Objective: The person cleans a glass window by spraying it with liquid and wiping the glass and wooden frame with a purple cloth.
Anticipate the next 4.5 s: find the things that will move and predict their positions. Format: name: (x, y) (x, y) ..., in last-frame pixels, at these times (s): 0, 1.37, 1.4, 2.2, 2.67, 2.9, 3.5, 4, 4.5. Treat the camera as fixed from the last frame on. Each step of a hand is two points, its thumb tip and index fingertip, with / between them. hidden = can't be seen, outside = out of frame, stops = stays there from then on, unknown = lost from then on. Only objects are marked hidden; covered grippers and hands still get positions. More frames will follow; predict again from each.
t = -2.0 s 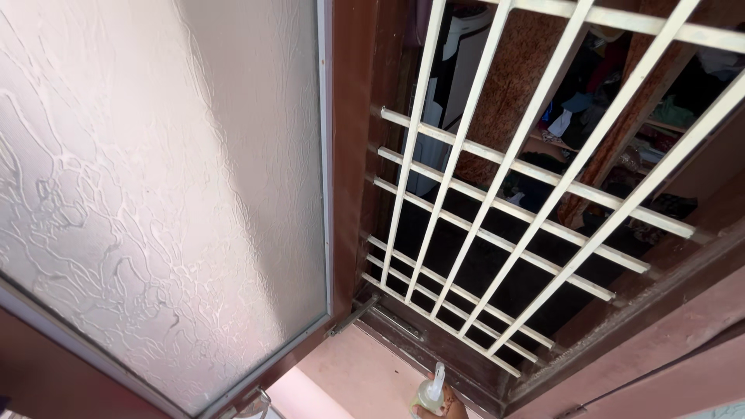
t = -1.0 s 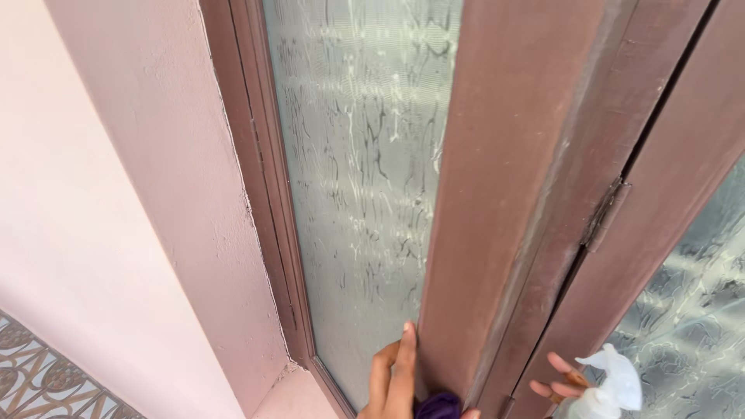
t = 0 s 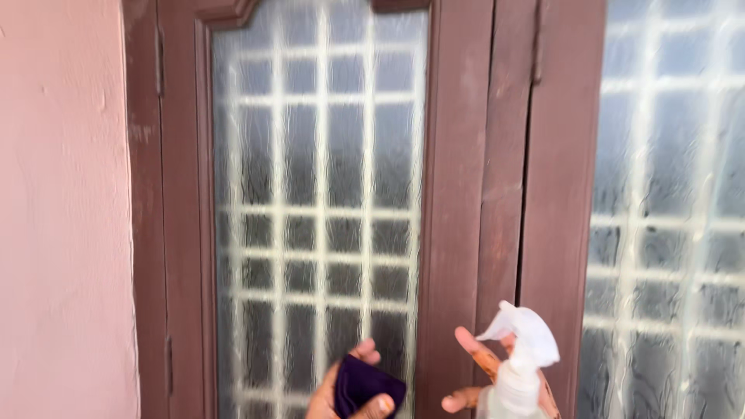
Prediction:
spray bottle with green label: (516, 378) outside outside outside outside outside (390, 27) (434, 42) (409, 28)
folded purple cloth: (368, 386) outside outside outside outside outside outside outside outside
left hand: (388, 390)/(367, 339) outside outside outside outside (103, 11)/outside outside outside outside
right hand: (523, 370)/(492, 326) outside outside outside outside outside outside outside outside

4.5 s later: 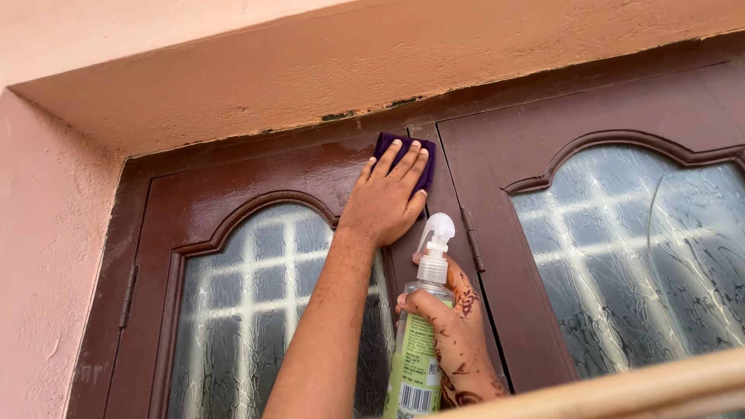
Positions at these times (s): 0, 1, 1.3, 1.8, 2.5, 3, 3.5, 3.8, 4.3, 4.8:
spray bottle with green label: (420, 338) (444, 343) (448, 349) (457, 355) (385, 399) outside (375, 378) (439, 386) outside outside
folded purple cloth: (403, 163) (204, 191) (215, 214) (251, 226) (187, 269) (198, 368) (240, 325) (346, 294) (317, 295) (367, 402)
left hand: (420, 195)/(421, 153) (194, 218)/(207, 178) (215, 239)/(223, 201) (245, 251)/(258, 209) (189, 314)/(194, 261) outside/(204, 359) (241, 354)/(251, 306) (350, 321)/(362, 274) (330, 324)/(339, 276) outside/(390, 384)
right hand: (406, 296)/(416, 258) (421, 302)/(428, 260) (426, 309)/(432, 267) (434, 320)/(439, 280) (351, 366)/(361, 311) (317, 392)/(323, 340) (355, 346)/(353, 311) (410, 331)/(407, 300) outside/(445, 384) (484, 398)/(461, 345)

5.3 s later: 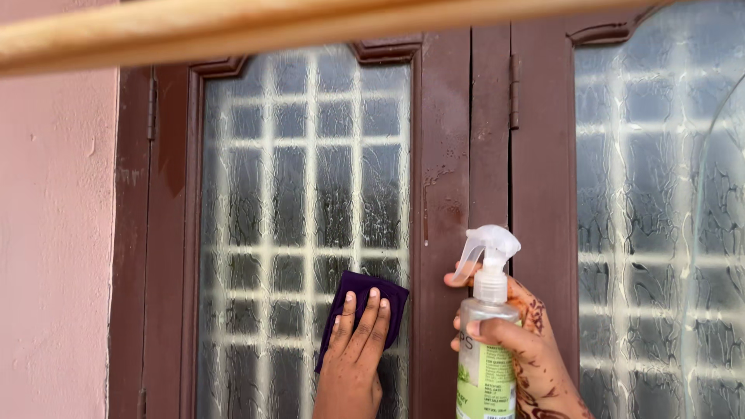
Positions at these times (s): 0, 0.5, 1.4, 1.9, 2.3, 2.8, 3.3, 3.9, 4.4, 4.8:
spray bottle with green label: (487, 349) outside outside outside outside outside outside outside outside outside
folded purple cloth: (365, 314) (391, 331) (181, 369) outside outside outside outside outside outside outside
left hand: (365, 351)/(383, 300) (379, 382)/(396, 316) (183, 412)/(166, 351) outside outside outside outside outside outside outside
right hand: (474, 316)/(463, 270) outside/(466, 352) outside/(283, 384) outside/(145, 355) outside outside outside outside outside outside

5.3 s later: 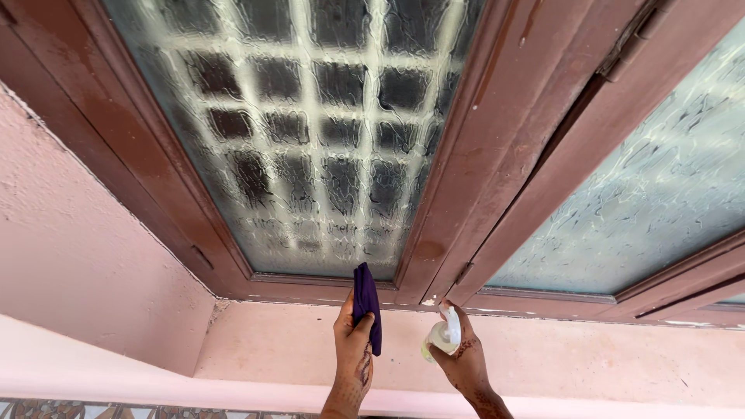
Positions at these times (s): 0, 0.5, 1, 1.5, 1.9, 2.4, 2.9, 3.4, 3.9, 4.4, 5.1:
folded purple cloth: (367, 305) (382, 301) (364, 241) outside outside hidden hidden hidden hidden hidden hidden
left hand: (372, 317)/(363, 288) (383, 311)/(377, 281) (379, 271)/(351, 229) outside unknown
right hand: (428, 345)/(446, 302) (427, 356)/(452, 296) (494, 297)/(482, 275) outside unknown

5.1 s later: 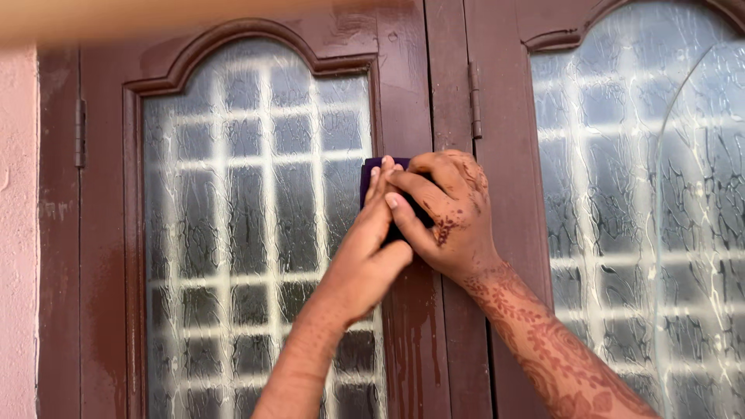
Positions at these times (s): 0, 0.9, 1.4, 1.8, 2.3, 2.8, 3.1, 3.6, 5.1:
folded purple cloth: (387, 192) (386, 204) (393, 176) (397, 223) (406, 321) (403, 275) (411, 373) (416, 345) outside
left hand: (397, 235)/(387, 164) (312, 266)/(301, 219) (311, 270)/(302, 223) (310, 274)/(302, 225) (314, 275)/(305, 225) (317, 276)/(309, 225) (320, 278)/(310, 227) (325, 277)/(315, 228) (323, 279)/(315, 232)
right hand: (394, 196)/(395, 171) (361, 248)/(371, 173) (365, 213)/(380, 148) (364, 258)/(385, 187) (367, 344)/(396, 278) (366, 310)/(395, 243) (369, 395)/(401, 327) (377, 377)/(405, 312) outside/(403, 408)

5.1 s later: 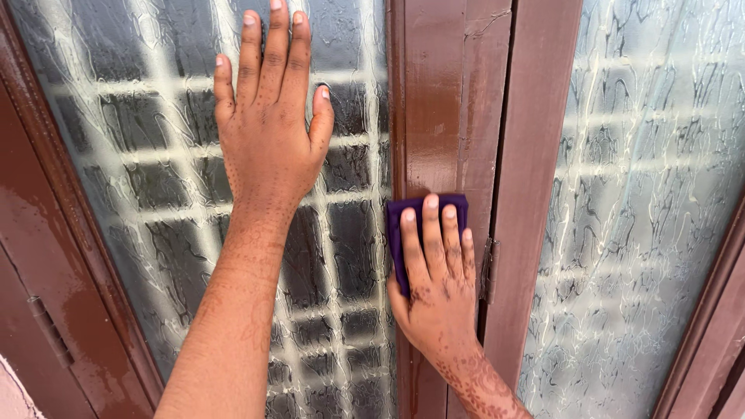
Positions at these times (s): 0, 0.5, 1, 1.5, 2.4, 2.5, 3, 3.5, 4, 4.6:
folded purple cloth: (426, 236) (410, 219) (412, 184) (428, 309) (440, 325) (437, 316) (430, 358) (434, 376) (429, 403) (435, 355)
left hand: (317, 90)/(301, 21) (314, 89)/(298, 20) (317, 93)/(300, 25) (320, 99)/(306, 34) (466, 366)/(444, 319) (461, 356)/(443, 314) (444, 390)/(437, 356) (463, 387)/(449, 353) (450, 413)/(440, 381) (454, 372)/(446, 342)
right hand: (399, 271)/(413, 212) (400, 247)/(394, 212) (420, 210)/(398, 168) (386, 329)/(419, 280) outside/(475, 405) outside outside outside (462, 373)/(456, 345) (472, 390)/(460, 349)

